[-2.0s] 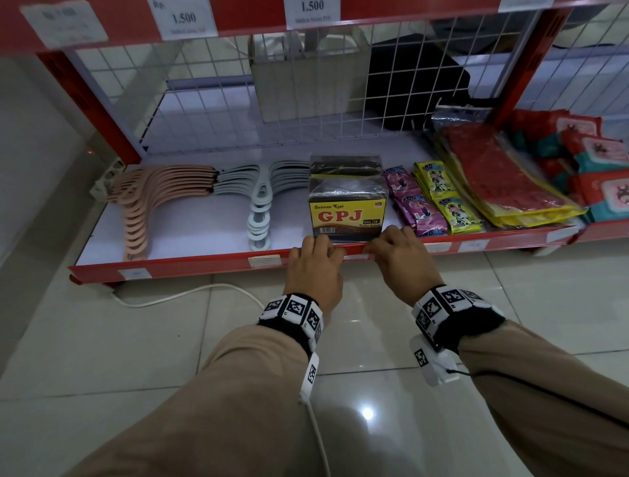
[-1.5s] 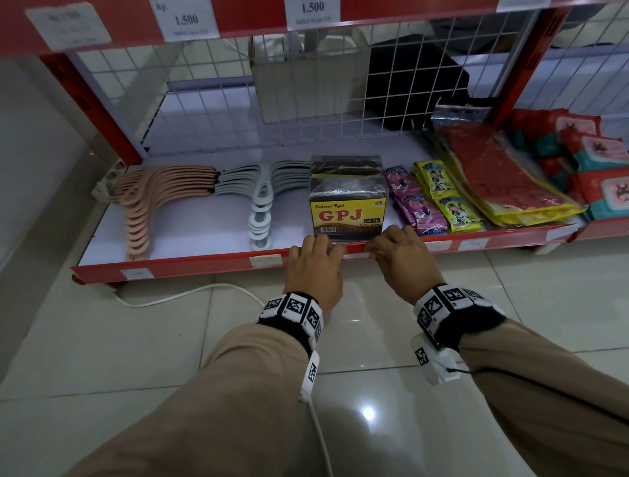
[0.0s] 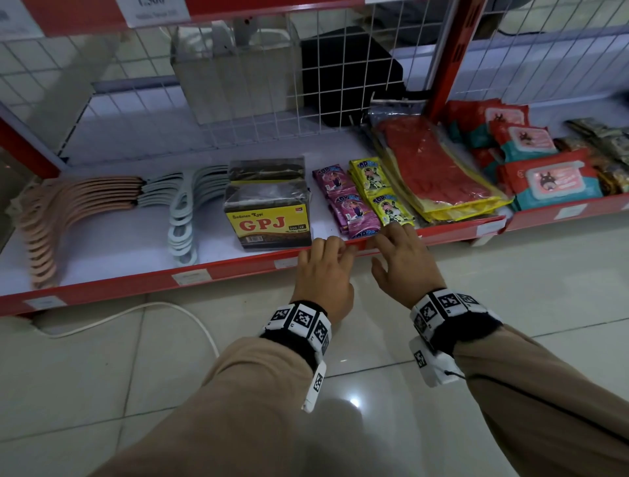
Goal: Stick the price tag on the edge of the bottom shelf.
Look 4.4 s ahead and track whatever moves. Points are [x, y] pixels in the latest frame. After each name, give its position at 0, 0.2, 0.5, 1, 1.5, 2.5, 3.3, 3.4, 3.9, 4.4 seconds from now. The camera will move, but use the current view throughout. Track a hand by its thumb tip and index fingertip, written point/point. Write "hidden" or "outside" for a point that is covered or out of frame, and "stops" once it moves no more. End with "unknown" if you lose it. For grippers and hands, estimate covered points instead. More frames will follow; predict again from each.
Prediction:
small pinkish-white price tag: hidden hidden [372, 233] [364, 246] [363, 246] [370, 237] [369, 251] stops
left hand: [342, 281]/[351, 249] [342, 281]/[351, 251] [352, 260]/[344, 237] [348, 253]/[341, 253] [352, 247]/[348, 244] [354, 256]/[346, 253] [355, 261]/[353, 248] [355, 261]/[353, 248] [342, 265]/[357, 241] [343, 274]/[354, 242]
right hand: [381, 264]/[378, 248] [379, 259]/[376, 250] [376, 235]/[378, 232] [362, 248]/[363, 239] [375, 242]/[373, 239] [388, 234]/[383, 232] [390, 248]/[387, 250] [389, 249]/[387, 249] [390, 249]/[386, 247] [392, 256]/[386, 241]

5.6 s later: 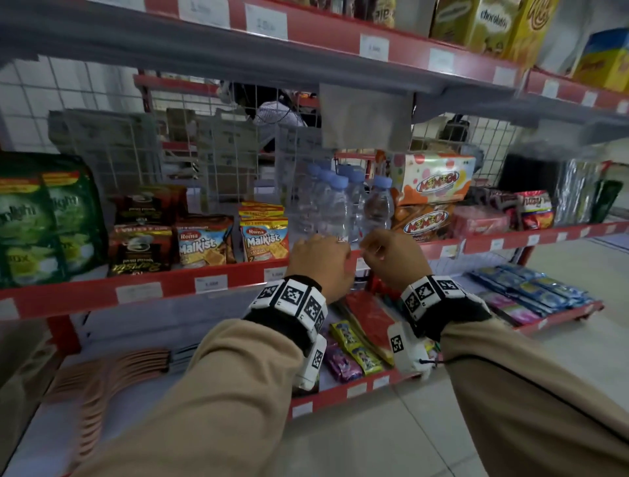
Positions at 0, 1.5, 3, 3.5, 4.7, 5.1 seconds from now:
white 1.000 price tag: [362, 265] [362, 265] [389, 243] [393, 241] [412, 254] [418, 254]
left hand: [354, 266]/[346, 253] [435, 260]/[430, 241] [440, 243]/[432, 240] [435, 249]/[431, 237] [428, 249]/[430, 245] [426, 250]/[428, 245]
right hand: [366, 252]/[363, 248] [448, 255]/[451, 243] [458, 237]/[455, 235] [453, 236]/[449, 235] [451, 247]/[444, 247] [451, 247]/[443, 246]

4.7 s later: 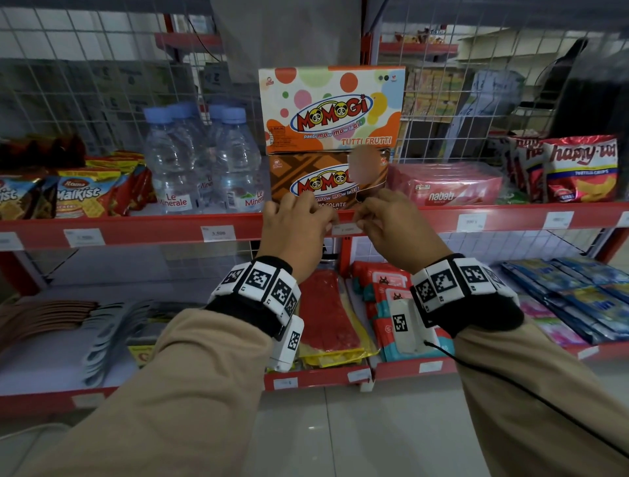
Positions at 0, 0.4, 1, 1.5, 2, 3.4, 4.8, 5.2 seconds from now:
small white price tag: [359, 375] [359, 375] [359, 375] [359, 375] [359, 375] [357, 359] [346, 371] [351, 378]
left hand: [322, 221]/[331, 215] [320, 221]/[329, 215] [330, 240]/[326, 216] [332, 349]/[340, 319] [334, 405]/[338, 363] [334, 388]/[335, 367] [335, 388]/[335, 363] [335, 390]/[332, 372]
right hand: [362, 220]/[357, 220] [362, 219]/[358, 218] [374, 225]/[374, 220] [373, 350]/[371, 344] [361, 391]/[371, 355] [361, 365]/[362, 355] [363, 369]/[358, 364] [362, 383]/[359, 373]

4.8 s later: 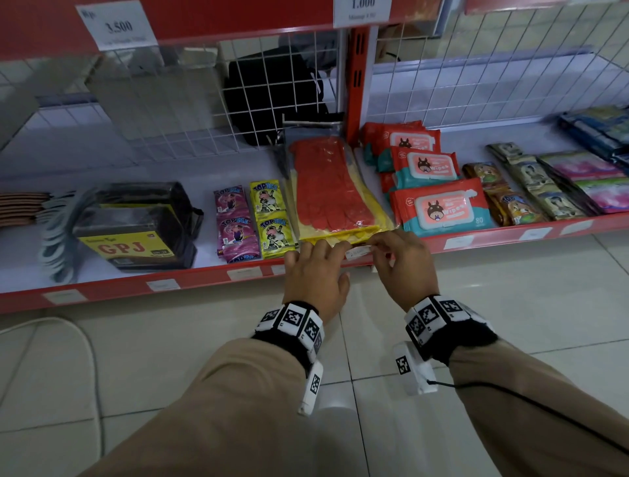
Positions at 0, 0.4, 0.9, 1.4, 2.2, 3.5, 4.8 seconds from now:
left hand: [345, 271]/[344, 244] [345, 273]/[340, 254] [340, 273]/[337, 259] [337, 276]/[338, 257] [289, 286]/[296, 262] [267, 301]/[269, 272] [270, 277]/[265, 274]
right hand: [379, 249]/[373, 244] [376, 264]/[373, 253] [377, 261]/[374, 257] [377, 264]/[372, 256] [336, 282]/[331, 261] [290, 278]/[291, 267] [292, 265]/[288, 261]

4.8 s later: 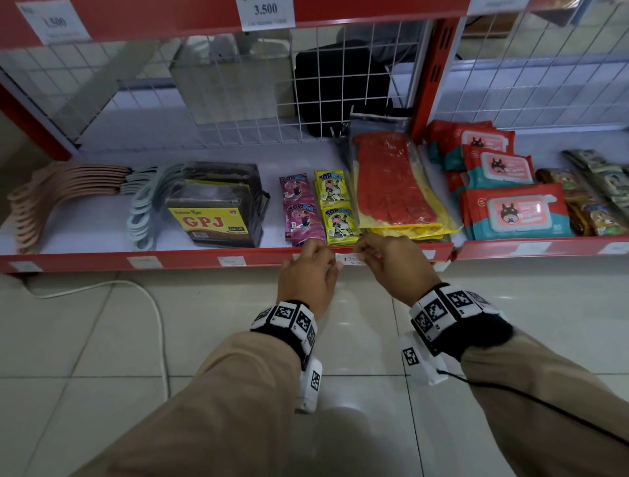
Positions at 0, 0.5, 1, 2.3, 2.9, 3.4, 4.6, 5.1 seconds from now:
left hand: [336, 263]/[329, 261] [331, 270]/[330, 245] [330, 272]/[331, 254] [337, 269]/[337, 251] [486, 33]/[470, 28] outside outside outside
right hand: [361, 253]/[356, 250] [363, 247]/[360, 247] [369, 259]/[363, 256] [392, 259]/[382, 245] [566, 7]/outside outside outside outside

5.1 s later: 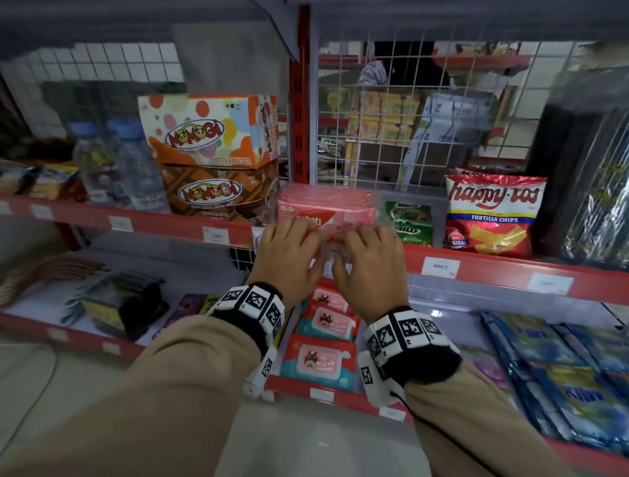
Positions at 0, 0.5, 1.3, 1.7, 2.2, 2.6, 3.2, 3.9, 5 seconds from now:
white printed price tag: [331, 250] [330, 252] [321, 226] [320, 229] [327, 227] [316, 244] [316, 252] hidden [316, 250]
left hand: [321, 254]/[320, 238] [322, 263]/[322, 241] [308, 236]/[306, 225] [301, 236]/[301, 234] [301, 239]/[302, 228] [301, 239]/[304, 234] [302, 236]/[303, 238] [351, 259]/[347, 243] [395, 263]/[403, 253]
right hand: [338, 257]/[346, 240] [337, 261]/[340, 243] [325, 226]/[322, 217] [316, 231]/[320, 227] [342, 221]/[338, 222] [327, 237]/[326, 233] [328, 248]/[332, 243] [383, 267]/[397, 252] [428, 262]/[431, 256]

